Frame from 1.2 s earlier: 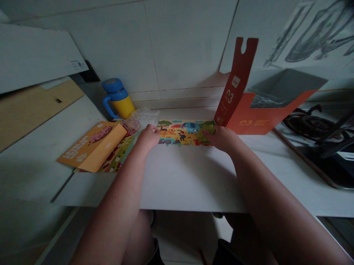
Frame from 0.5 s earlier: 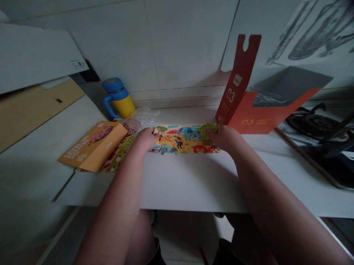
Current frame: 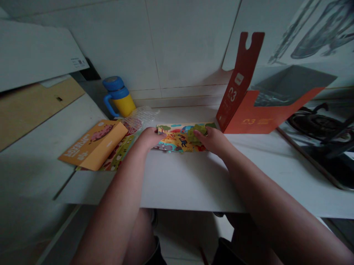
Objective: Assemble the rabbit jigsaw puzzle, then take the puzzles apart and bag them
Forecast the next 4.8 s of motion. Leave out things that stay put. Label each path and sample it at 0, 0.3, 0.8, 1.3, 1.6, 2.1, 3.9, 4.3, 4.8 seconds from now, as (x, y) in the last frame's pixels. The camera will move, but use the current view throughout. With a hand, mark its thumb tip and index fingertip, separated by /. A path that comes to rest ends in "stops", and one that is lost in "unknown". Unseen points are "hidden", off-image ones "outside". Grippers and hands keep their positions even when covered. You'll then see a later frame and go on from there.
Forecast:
stack of green-backed puzzle pieces: (196, 133) (195, 134) (194, 134) (192, 134) (191, 134) (192, 129) (190, 130) (184, 134) (188, 130)
yellow and teal puzzle section: (167, 142) (168, 140) (170, 136) (172, 134) (171, 131) (177, 136) hidden (176, 122) hidden
left hand: (167, 138)/(164, 136) (171, 138)/(167, 136) (172, 133)/(168, 129) (173, 131)/(172, 126) (172, 128)/(171, 124) (185, 133)/(183, 127) unknown
right hand: (195, 131)/(201, 136) (194, 132)/(201, 137) (193, 132)/(201, 137) (191, 132)/(197, 137) (190, 132)/(197, 137) (191, 125)/(191, 129) (190, 127)/(188, 127) (183, 133)/(183, 133) (187, 129)/(189, 125)

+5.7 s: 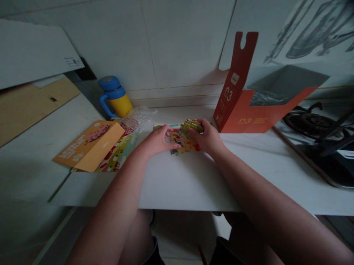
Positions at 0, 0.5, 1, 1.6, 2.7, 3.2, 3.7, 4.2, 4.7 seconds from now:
stack of green-backed puzzle pieces: (192, 127) (191, 129) (187, 131) (194, 127) (187, 130) (202, 126) (198, 129) (193, 132) (189, 137)
colorful animal jigsaw puzzle: (186, 142) (186, 142) (186, 142) (186, 142) (186, 142) (186, 142) (191, 147) (194, 150) (192, 153)
cream, teal and red puzzle edge strip: (174, 127) (174, 127) (174, 127) (174, 127) (174, 127) (174, 127) (169, 133) (166, 137) (166, 139)
puzzle piece with green tree: (159, 129) (159, 129) hidden hidden hidden (164, 129) (160, 134) (156, 142) (152, 153)
left hand: (179, 148)/(174, 133) (176, 156)/(176, 141) (175, 140)/(177, 135) (176, 139)/(175, 131) (178, 136)/(183, 126) (167, 130)/(168, 125) (165, 135)/(162, 128) (166, 143)/(160, 134) (166, 142)/(161, 135)
right hand: (189, 130)/(192, 124) (189, 131)/(192, 126) (185, 133)/(186, 128) (192, 126)/(194, 126) (187, 127)/(189, 126) (198, 123)/(204, 123) unknown

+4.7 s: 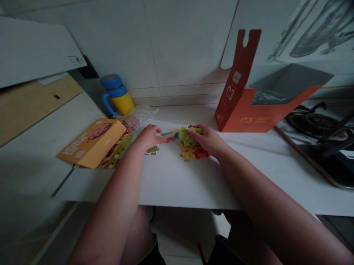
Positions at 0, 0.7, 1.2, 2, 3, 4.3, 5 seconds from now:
cream, teal and red puzzle edge strip: (167, 137) (167, 129) (170, 132) hidden hidden hidden hidden
left hand: (167, 140)/(162, 134) (171, 128)/(166, 128) (181, 133)/(180, 131) (177, 117)/(181, 128) (180, 134)/(180, 133) (188, 132)/(190, 125) (184, 126)/(188, 120)
right hand: (187, 130)/(190, 131) (186, 131)/(189, 132) (190, 126)/(190, 126) (185, 127)/(183, 128) (188, 125)/(190, 122) (185, 144)/(187, 130) (187, 142)/(188, 128)

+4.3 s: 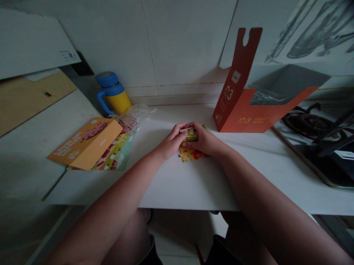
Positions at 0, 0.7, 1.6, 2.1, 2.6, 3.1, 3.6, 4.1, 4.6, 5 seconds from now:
stack of green-backed puzzle pieces: (189, 135) (189, 134) (191, 134) (188, 135) (189, 134) (187, 133) (194, 130) (192, 131) (192, 131) (197, 127)
blue and cream puzzle piece: hidden hidden (176, 135) (173, 133) (172, 127) (176, 130) hidden hidden hidden hidden
blue elephant puzzle section: hidden hidden hidden (177, 145) (177, 145) (177, 145) (177, 145) (178, 145) (180, 141) (180, 136)
left hand: (186, 133)/(188, 125) (182, 126)/(186, 120) (177, 138)/(173, 127) (174, 137)/(172, 130) (170, 127)/(170, 123) (177, 132)/(180, 128) (177, 149)/(172, 139) (175, 160)/(172, 142) (180, 153)/(175, 138) (182, 145)/(174, 131)
right hand: (183, 144)/(185, 130) (185, 143)/(186, 128) (185, 141)/(191, 130) (182, 141)/(187, 132) (183, 141)/(187, 131) (182, 136)/(189, 128) (188, 127)/(192, 126) (186, 129)/(191, 128) (186, 129)/(191, 127) (193, 124)/(193, 125)

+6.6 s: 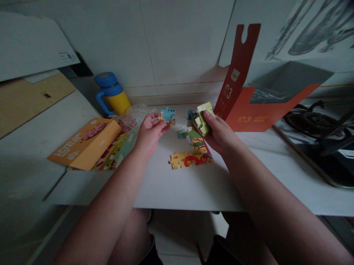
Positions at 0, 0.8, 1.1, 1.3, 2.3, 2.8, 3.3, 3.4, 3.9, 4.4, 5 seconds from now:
stack of green-backed puzzle pieces: (203, 119) (195, 124) (197, 126) (192, 129) (198, 125) (194, 130) (197, 125) (195, 127) (195, 127) (191, 127) (189, 130)
colorful animal jigsaw puzzle: (192, 157) (192, 157) (192, 157) (192, 157) (197, 155) (188, 151) (195, 151) stops
blue elephant puzzle section: (167, 116) (170, 127) hidden hidden hidden hidden hidden hidden hidden hidden hidden
yellow and red lion puzzle section: (181, 160) (181, 160) (181, 160) (181, 160) (187, 158) (179, 153) (176, 145) (174, 140) (177, 137) (180, 136) hidden
left hand: (168, 122)/(161, 116) (176, 127)/(177, 123) (183, 139)/(177, 130) (184, 140)/(179, 133) (188, 171)/(186, 155) (177, 160)/(174, 149) (177, 145)/(174, 139) (177, 140)/(172, 134) (180, 137)/(179, 129) (182, 137)/(183, 129) (176, 128)/(183, 123)
right hand: (203, 111)/(199, 117) (192, 119)/(191, 122) (192, 121)/(195, 125) (187, 125)/(189, 128) (195, 118)/(202, 121) (191, 122)/(198, 124) (195, 116)/(195, 122) (193, 117)/(194, 122) (193, 117)/(195, 123) (190, 120)/(194, 120) (188, 118)/(187, 125)

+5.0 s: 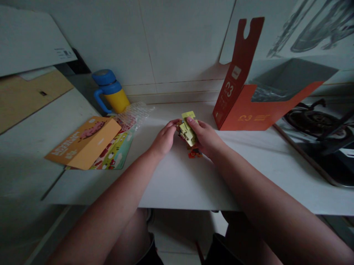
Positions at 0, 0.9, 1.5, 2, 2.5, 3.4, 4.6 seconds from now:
stack of green-backed puzzle pieces: (188, 129) (196, 129) (192, 137) (189, 139) (196, 130) stops
colorful animal jigsaw puzzle: (194, 152) (184, 148) (179, 154) (179, 161) (182, 164) stops
green and cream corner puzzle piece: hidden (181, 134) (175, 138) (173, 141) (179, 141) (177, 151) (177, 151)
left hand: (175, 127)/(182, 122) (176, 138)/(178, 138) (177, 147)/(173, 132) (176, 154)/(170, 136) (180, 147)/(178, 139) (178, 161)/(176, 147) (179, 161)/(171, 149)
right hand: (188, 116)/(186, 124) (191, 118)/(190, 125) (185, 126)/(184, 132) (181, 129)/(181, 136) (191, 118)/(189, 124) (189, 121)/(188, 128) (189, 122)/(187, 128)

